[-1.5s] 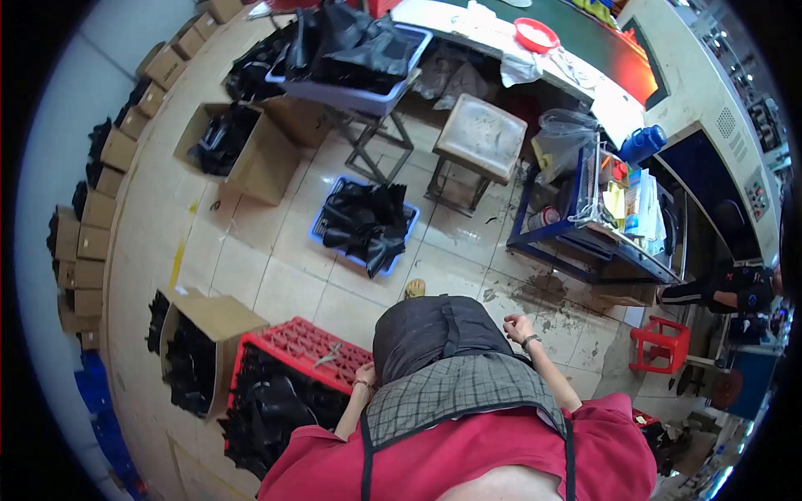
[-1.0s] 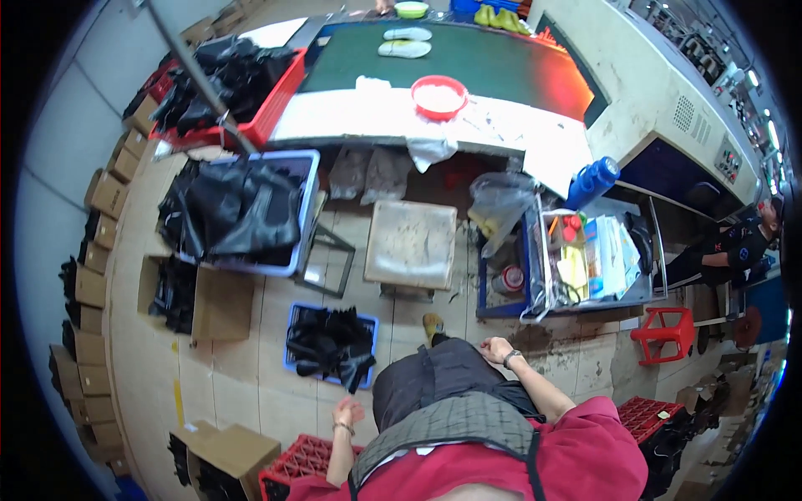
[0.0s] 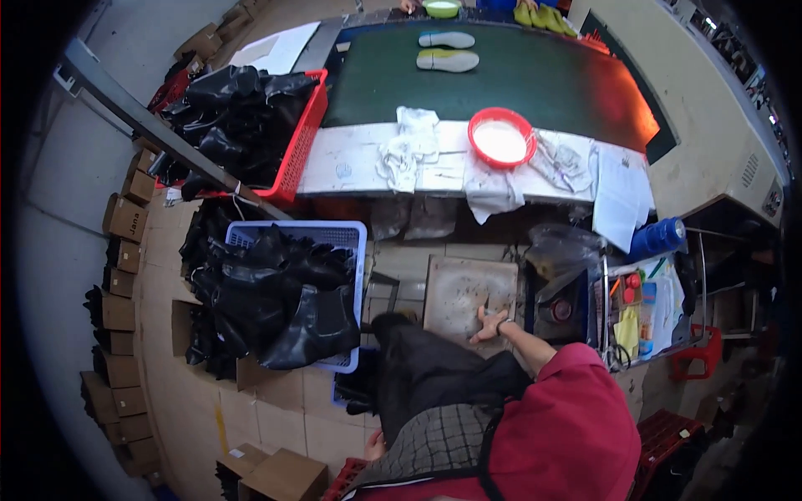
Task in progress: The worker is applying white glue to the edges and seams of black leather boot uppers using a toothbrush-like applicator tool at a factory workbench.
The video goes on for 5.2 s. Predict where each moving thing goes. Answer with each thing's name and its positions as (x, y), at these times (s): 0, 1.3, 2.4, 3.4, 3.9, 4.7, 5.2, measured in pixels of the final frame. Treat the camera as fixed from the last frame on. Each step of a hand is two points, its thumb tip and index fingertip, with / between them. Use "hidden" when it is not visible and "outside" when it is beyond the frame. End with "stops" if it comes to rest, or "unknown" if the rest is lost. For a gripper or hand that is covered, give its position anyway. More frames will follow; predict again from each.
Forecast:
left hand: (384, 432)/(382, 425) (405, 255)/(405, 258) (348, 203)/(335, 178) (377, 174)/(388, 173) (384, 176)/(390, 171) (391, 162)/(398, 160) (381, 174)/(387, 172)
right hand: (469, 343)/(484, 306) (513, 275)/(508, 284) (465, 183)/(467, 186) (517, 227)/(520, 230) unknown

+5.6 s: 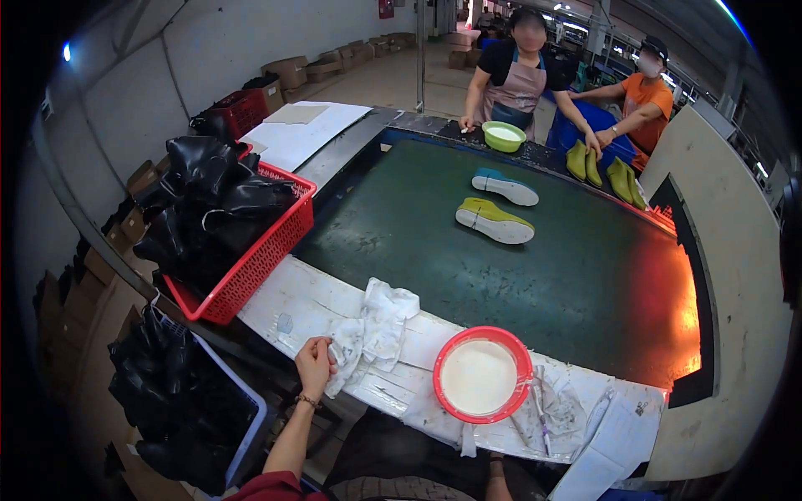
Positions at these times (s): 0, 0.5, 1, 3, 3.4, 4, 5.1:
white and purple toothbrush: (541, 413) (541, 413) (551, 393) (381, 389) (477, 425) (602, 445) (561, 424)
stained grey-white rag: (556, 415) (556, 415) (556, 415) (325, 309) (346, 365) (586, 361) (559, 383)
left hand: (323, 340)/(332, 343) (327, 333)/(334, 333) (391, 339)/(398, 332) (286, 288)/(313, 284) (316, 301)/(319, 321) (593, 367)/(595, 371) (566, 405)/(572, 364)
right hand: (519, 375)/(527, 365) (516, 462)/(516, 462) (555, 421)/(560, 414) (388, 400)/(390, 388) (358, 408)/(347, 405) (578, 460)/(570, 449) (553, 439)/(537, 440)

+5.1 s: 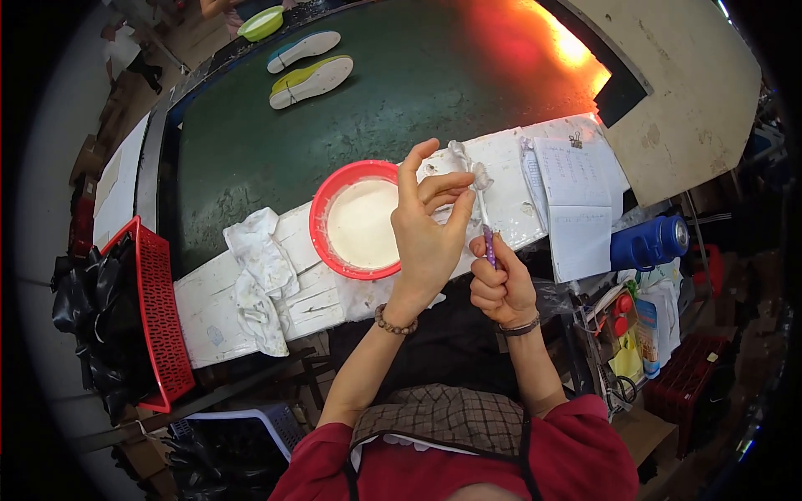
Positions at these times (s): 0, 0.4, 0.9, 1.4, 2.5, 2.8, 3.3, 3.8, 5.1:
white and purple toothbrush: (485, 215) (471, 214) (450, 208) (420, 197) (468, 145) (465, 163) (462, 164) (423, 116) (405, 209)
black leather boot upper: hidden hidden hidden hidden (64, 338) (65, 326) (66, 314) (214, 281) (316, 356)
left hand: (469, 193)/(433, 147) (461, 221)/(421, 178) (453, 232)/(418, 205) (427, 221)/(396, 203) (167, 289)/(158, 273) (77, 312)/(65, 324) (66, 331)/(60, 338) (216, 331)/(210, 311) (327, 348)/(335, 321)
right hand: (498, 235)/(478, 250) (479, 242)/(456, 255) (458, 247)/(458, 232) (443, 239)/(448, 215) (472, 167)/(455, 176) (455, 187)/(457, 190) (455, 185)/(457, 191) (425, 154)/(410, 150) (423, 212)/(417, 204)

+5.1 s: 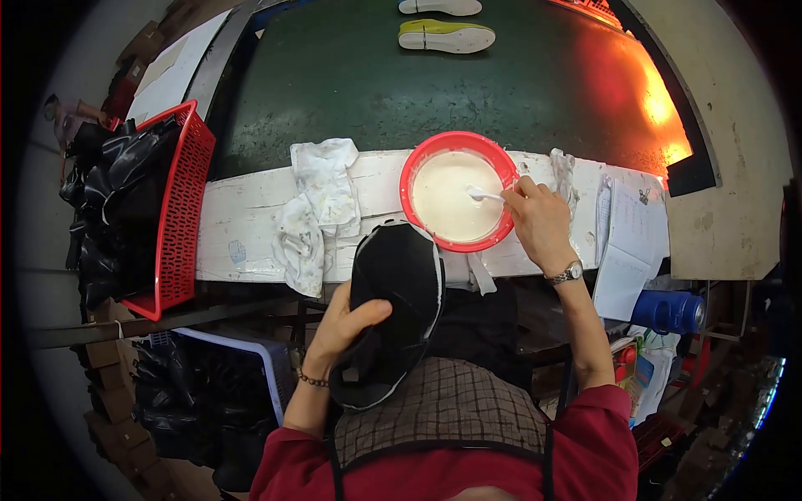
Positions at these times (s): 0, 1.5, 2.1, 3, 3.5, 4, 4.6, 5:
white and purple toothbrush: (494, 195) (469, 203) (502, 201) (502, 189) (520, 151) (470, 226) (504, 197) (504, 190)
black leather boot upper: (388, 313) (371, 273) (376, 204) (374, 175) (450, 199) (421, 129) (360, 210) (372, 219)
left hand: (386, 306)/(395, 280) (365, 235)/(368, 236) (390, 232)/(342, 160) (340, 253)/(334, 187) (395, 265)/(381, 207) (385, 196)/(354, 139) (294, 263)/(298, 248) (298, 272)/(307, 224)
right hand: (510, 205)/(507, 196) (485, 209)/(479, 195) (510, 203)/(511, 200) (519, 207)/(521, 195) (530, 165)/(535, 152) (489, 234)/(489, 217) (515, 201)/(519, 195) (510, 197)/(511, 185)

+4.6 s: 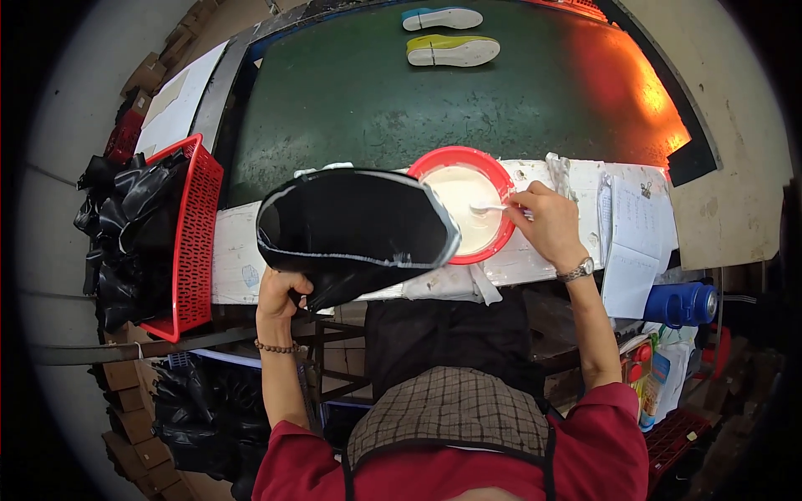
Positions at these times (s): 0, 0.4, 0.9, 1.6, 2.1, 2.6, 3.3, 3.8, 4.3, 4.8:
white and purple toothbrush: (500, 207) (494, 200) (453, 183) (417, 202) (552, 168) (547, 172) (536, 166) (537, 162) (547, 160) (518, 165)
black leather boot upper: (353, 232) (365, 239) (421, 269) (458, 288) (387, 140) (396, 53) (377, 50) stops
black leather boot upper: hidden hidden hidden hidden hidden hidden (107, 230) (116, 300) (96, 263) (327, 219)
left hand: (303, 284)/(305, 270) (306, 292)/(312, 247) (354, 310)/(375, 271) (374, 320)/(412, 291) (351, 186)/(373, 180) (369, 84)/(362, 76) (119, 230)/(98, 231) (126, 285)/(130, 321) (116, 277)/(101, 279) (295, 246)/(287, 214)
right hand: (512, 210)/(515, 202) (501, 206)/(500, 194) (477, 185)/(474, 174) (445, 193)/(437, 179) (551, 167)/(546, 164) (530, 185)/(528, 182) (538, 179)/(538, 176) (541, 175)/(542, 172) (543, 179)/(543, 180) (516, 177)/(519, 177)

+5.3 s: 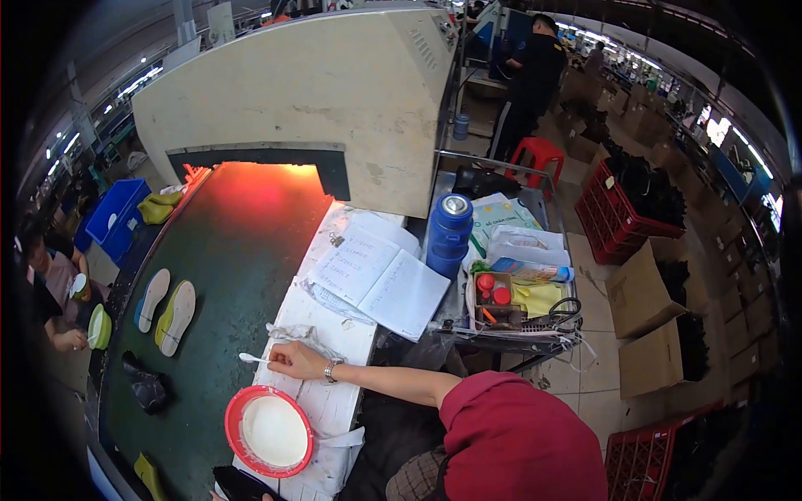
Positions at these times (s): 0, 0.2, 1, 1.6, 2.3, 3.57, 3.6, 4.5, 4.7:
white and purple toothbrush: (261, 361) (263, 359) (283, 404) (259, 434) (251, 440) (276, 398) (283, 401) (247, 398) (234, 396)
black leather boot upper: (244, 486) (239, 497) outside outside outside (266, 485) (266, 486) (263, 481) (253, 479)
left hand: (267, 495)/(211, 495) outside outside (277, 500)/(271, 489) outside/(270, 491) outside/(254, 497) outside/(255, 498) outside outside
right hand: (270, 367)/(275, 363) (273, 366)/(278, 362) (289, 398)/(285, 394) (268, 422)/(256, 420) (258, 430)/(249, 429) (290, 394)/(286, 388) (290, 394)/(286, 388) (257, 396)/(251, 392) (246, 395)/(237, 390)

